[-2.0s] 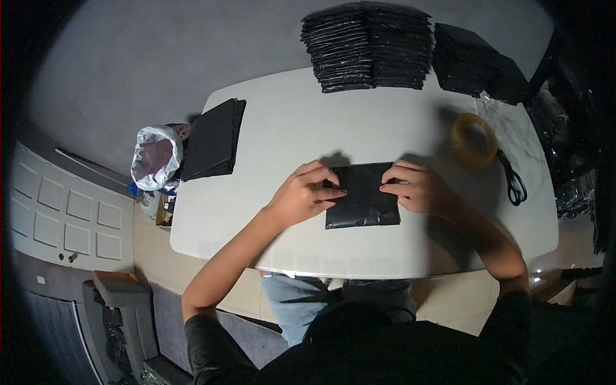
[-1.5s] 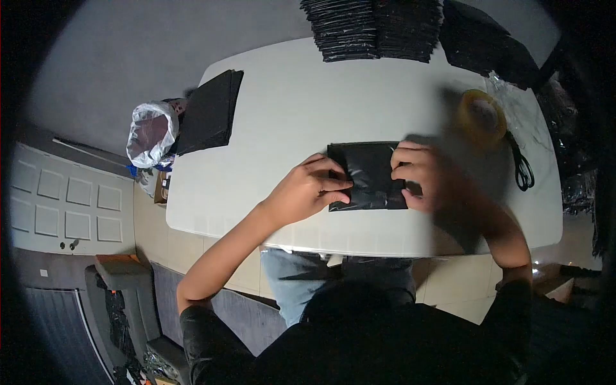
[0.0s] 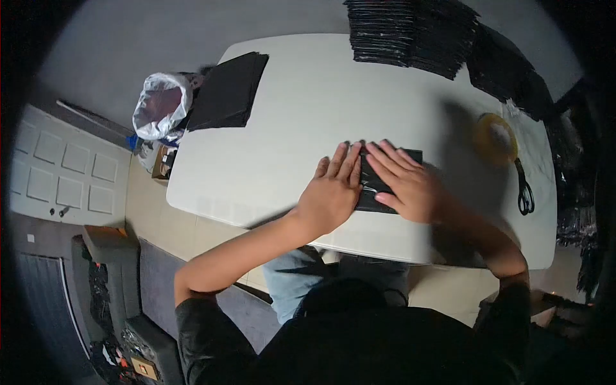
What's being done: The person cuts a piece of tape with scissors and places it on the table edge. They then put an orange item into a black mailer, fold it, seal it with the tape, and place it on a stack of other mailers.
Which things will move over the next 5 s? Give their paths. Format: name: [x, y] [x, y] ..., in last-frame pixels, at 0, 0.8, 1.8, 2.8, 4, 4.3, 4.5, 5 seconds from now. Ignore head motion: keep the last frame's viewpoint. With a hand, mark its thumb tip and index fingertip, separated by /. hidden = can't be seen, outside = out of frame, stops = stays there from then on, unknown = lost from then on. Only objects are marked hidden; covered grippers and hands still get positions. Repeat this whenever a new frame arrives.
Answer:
black plastic mailer: [382, 180] [329, 155] stops
piece of clear tape: hidden hidden [215, 219] [333, 153] [331, 166] [329, 167] [329, 171] hidden
left hand: [356, 186]/[354, 155] [311, 159]/[311, 132] [200, 223]/[214, 224] [322, 163]/[324, 167] [326, 203]/[330, 180] [323, 205]/[332, 182] [321, 206]/[333, 184] [328, 265]/[338, 228]
right hand: [378, 195]/[374, 155] [336, 161]/[324, 130] [357, 168]/[341, 156] [359, 159]/[353, 153] [339, 151]/[346, 147] [339, 156]/[347, 153] [337, 158]/[345, 156] [324, 164]/[318, 142]

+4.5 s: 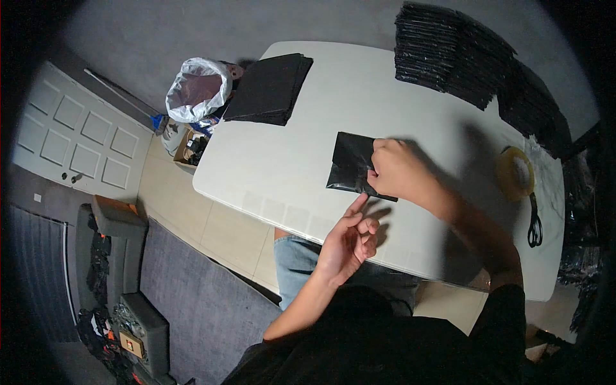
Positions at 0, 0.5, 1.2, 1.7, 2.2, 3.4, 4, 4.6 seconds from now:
black plastic mailer: [364, 167] [363, 164] [366, 164] [364, 161] [363, 166] [366, 163] [362, 162] [399, 150]
left hand: [356, 213]/[367, 195] [357, 270]/[369, 237] [336, 303]/[347, 297] [256, 346]/[265, 343] [332, 175]/[344, 142] [319, 147]/[317, 124] [315, 154]/[317, 121] [368, 147]/[366, 131]
right hand: [374, 171]/[381, 169] [363, 175]/[359, 153] [342, 203]/[342, 165] [333, 168]/[329, 144] [342, 175]/[347, 133] [376, 184]/[365, 161] [347, 194]/[334, 158] [392, 164]/[393, 134]

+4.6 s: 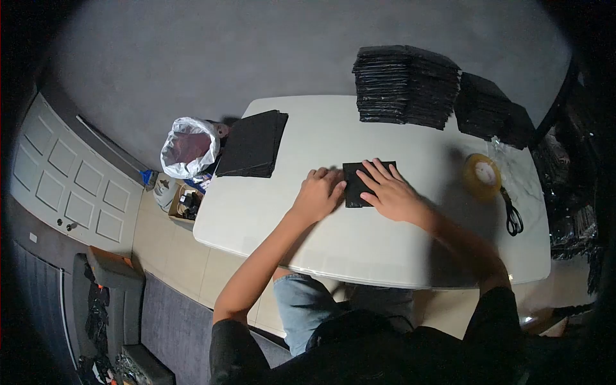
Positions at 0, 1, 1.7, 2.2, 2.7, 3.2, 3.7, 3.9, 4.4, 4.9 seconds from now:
black plastic mailer: [370, 184] [347, 159] [351, 155] [351, 155] [351, 155] [351, 155] hidden hidden hidden hidden
black plastic mailer: [383, 51] [383, 51] [383, 51] [365, 51] [368, 53] [342, 43] [348, 152] [354, 151] stops
black plastic mailer: hidden hidden hidden hidden hidden [379, 56] [379, 56] [379, 56] [379, 55] [354, 83]
right hand: [364, 197]/[362, 171] [365, 174]/[362, 145] [368, 170]/[367, 143] [368, 170]/[367, 143] [369, 170]/[368, 143] [369, 170]/[368, 143] [372, 174]/[372, 132] [369, 180]/[370, 135] [364, 178]/[365, 143] [365, 178]/[381, 130]

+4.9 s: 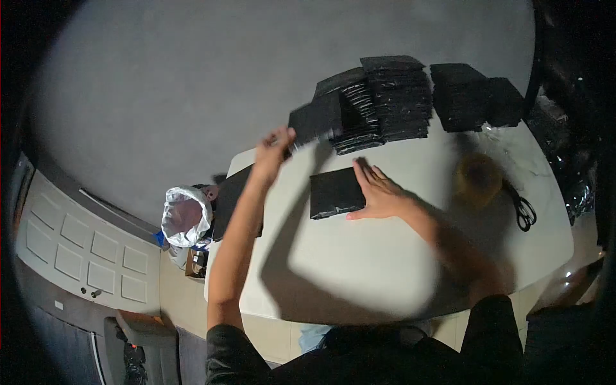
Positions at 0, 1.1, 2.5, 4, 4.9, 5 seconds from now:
black plastic mailer: [316, 120] [340, 191] hidden hidden hidden hidden
black plastic mailer: [339, 81] [345, 80] [339, 190] hidden hidden hidden
black plastic mailer: hidden hidden [338, 85] [332, 185] [338, 184] [339, 184]
left hand: [292, 129]/[288, 131] [330, 85]/[311, 100] [317, 170]/[302, 153] [307, 179]/[298, 175] [337, 160]/[333, 161] [341, 163]/[337, 161]
right hand: [350, 218]/[356, 162] [351, 220]/[349, 170] [351, 221]/[342, 171] [349, 215]/[357, 158] stops

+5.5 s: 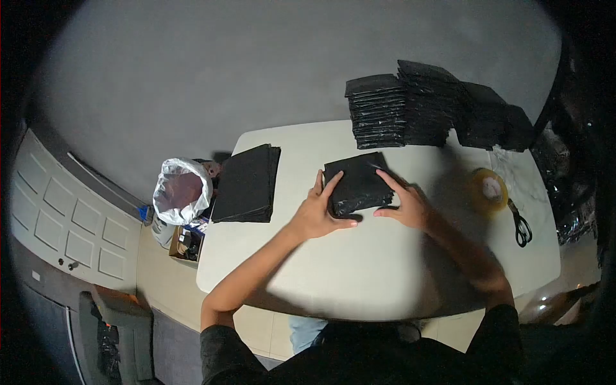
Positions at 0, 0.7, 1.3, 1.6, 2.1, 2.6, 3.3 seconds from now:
small stack of black mailers: [357, 184] [325, 169] [327, 130] [332, 127] [353, 130] stops
black plastic mailer: [372, 84] [372, 84] [372, 84] [372, 84] [376, 83] [382, 171] [381, 199]
black plastic mailer: hidden hidden hidden hidden hidden [376, 90] [356, 181]
left hand: [353, 221]/[340, 174] [328, 194]/[297, 156] [330, 143]/[304, 122] [330, 135]/[304, 117] [382, 95]/[378, 84] [371, 193]/[382, 180] [344, 188]/[341, 190]
right hand: [377, 215]/[380, 170] [338, 187]/[348, 157] [380, 184]/[382, 160] [382, 177]/[383, 158] [386, 173]/[385, 158] [414, 144]/[399, 147] [399, 167]/[391, 160]

